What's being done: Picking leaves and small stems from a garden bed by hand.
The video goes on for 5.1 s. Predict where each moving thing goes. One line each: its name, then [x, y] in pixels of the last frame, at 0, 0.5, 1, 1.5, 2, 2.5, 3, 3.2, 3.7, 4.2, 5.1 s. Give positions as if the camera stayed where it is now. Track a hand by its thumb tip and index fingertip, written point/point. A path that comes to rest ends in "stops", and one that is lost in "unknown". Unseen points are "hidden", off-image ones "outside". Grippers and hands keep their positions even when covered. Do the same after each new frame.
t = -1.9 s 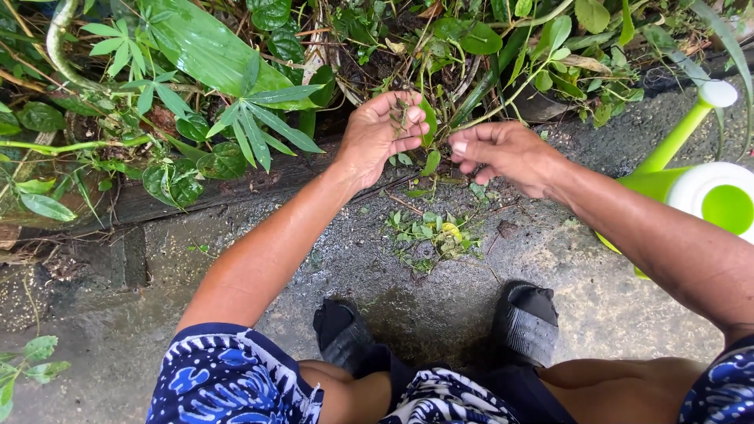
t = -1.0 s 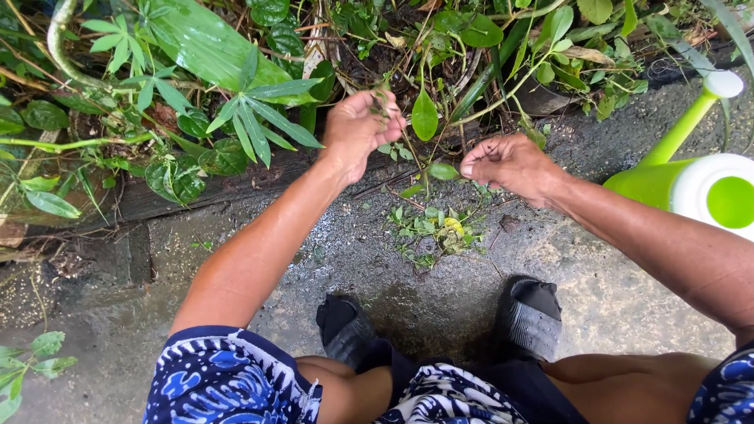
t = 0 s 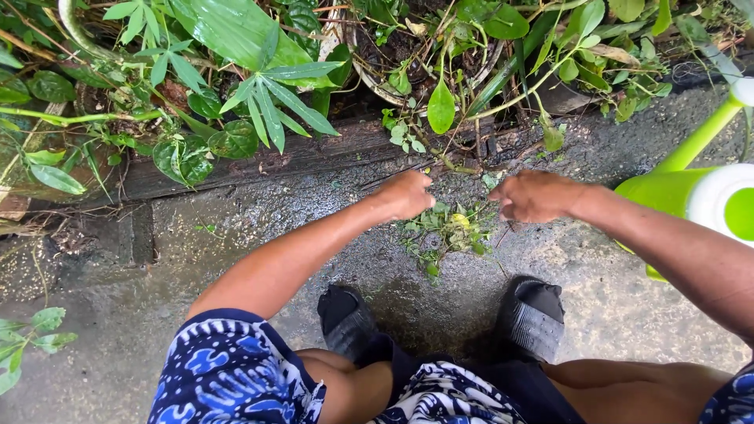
dry stalk with brown leaf: hidden hidden [442, 18] [439, 23] [442, 15] [447, 68] [456, 192] [458, 227] [450, 229] stops
left hand: [429, 204]/[428, 187] [413, 62]/[409, 45] [423, 62]/[433, 43] [421, 47]/[416, 31] [424, 44]/[428, 21] [415, 100]/[425, 76] [428, 217]/[438, 202] [432, 238]/[440, 227] [401, 86]/[411, 76] [396, 80]/[406, 71] [392, 66]/[401, 48]
right hand: [499, 216]/[487, 204] [497, 38]/[487, 37] outside outside outside [489, 44]/[474, 42] [487, 181]/[473, 179] [484, 211]/[476, 208] [473, 98]/[465, 96] [420, 46]/[424, 41] [412, 59]/[417, 46]

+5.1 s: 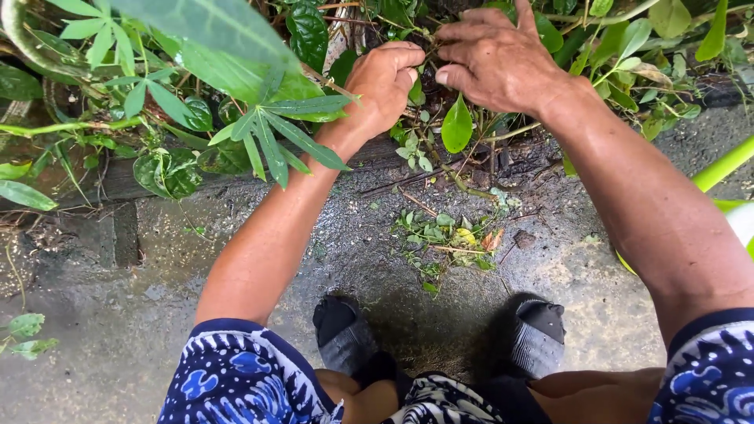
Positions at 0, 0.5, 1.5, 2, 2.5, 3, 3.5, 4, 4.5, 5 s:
thin leafy stem: [429, 53] [420, 67] [459, 59] [475, 192] [468, 262] hidden hidden hidden hidden hidden
sprig of small grey-green leaves: [413, 152] [413, 152] [413, 152] [413, 152] [413, 152] [413, 152] [413, 152] [418, 158] [419, 167] [414, 194]
left hand: [411, 76]/[423, 55] [408, 92]/[415, 76] [424, 91]/[436, 64] [434, 191]/[456, 178] [431, 259]/[444, 251] [391, 147]/[397, 138] [395, 151]/[390, 141] [410, 160]/[401, 145] [410, 168]/[406, 149] [408, 188]/[418, 166]
right hand: [438, 74]/[441, 56] [433, 86]/[448, 75] [490, 102]/[482, 55] [518, 220]/[495, 183] [500, 278]/[492, 267] [481, 172]/[470, 162] [449, 138]/[450, 130] [441, 145]/[441, 130] [451, 142]/[428, 137] [455, 166]/[454, 175]

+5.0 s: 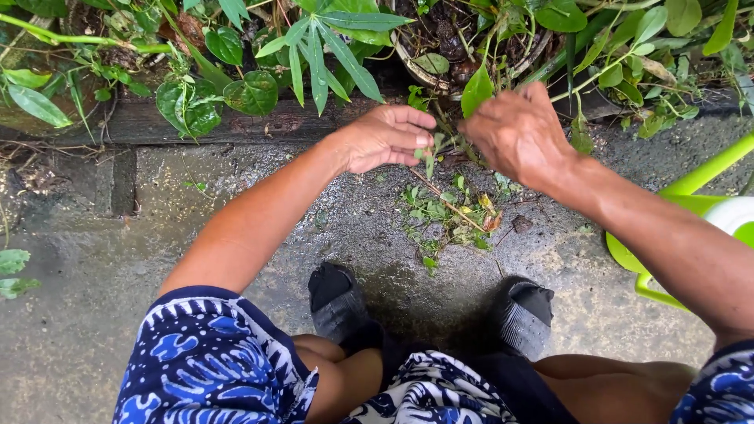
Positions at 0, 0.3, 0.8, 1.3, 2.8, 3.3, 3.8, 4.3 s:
sprig of small grey-green leaves: [429, 153] [440, 209] [432, 215] stops
pale green oval leaf: [431, 64] [431, 64] [431, 64] [431, 64] [467, 152] [456, 243] stops
left hand: [425, 144]/[435, 126] [438, 210]/[448, 195] [400, 90]/[410, 80] [410, 79]/[421, 59] [420, 108]/[416, 104] [419, 95]/[415, 89] [440, 83]/[438, 71] [454, 52]/[455, 33]
right hand: [473, 125]/[470, 136] [482, 217]/[476, 213] [471, 121]/[468, 112] [451, 90]/[444, 68] [503, 156]/[486, 151] [505, 208]/[495, 207] [504, 122]/[488, 123] [536, 45]/[533, 31]

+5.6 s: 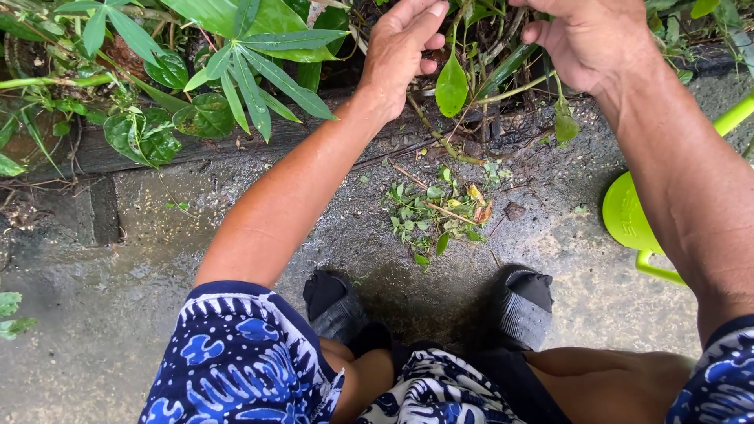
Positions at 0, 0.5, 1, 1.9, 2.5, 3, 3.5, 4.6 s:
elongated light green leaf: hidden [463, 44] [451, 177] [431, 232] stops
brown twig with small leaves: hidden hidden hidden hidden hidden hidden [493, 4] [471, 19]
left hand: [436, 14]/outside [427, 42]/[430, 13] [422, 183]/[436, 166] outside outside outside [471, 7]/outside [465, 8]/outside
right hand: outside [514, 92]/[500, 71] [505, 199]/[482, 194] outside outside unknown

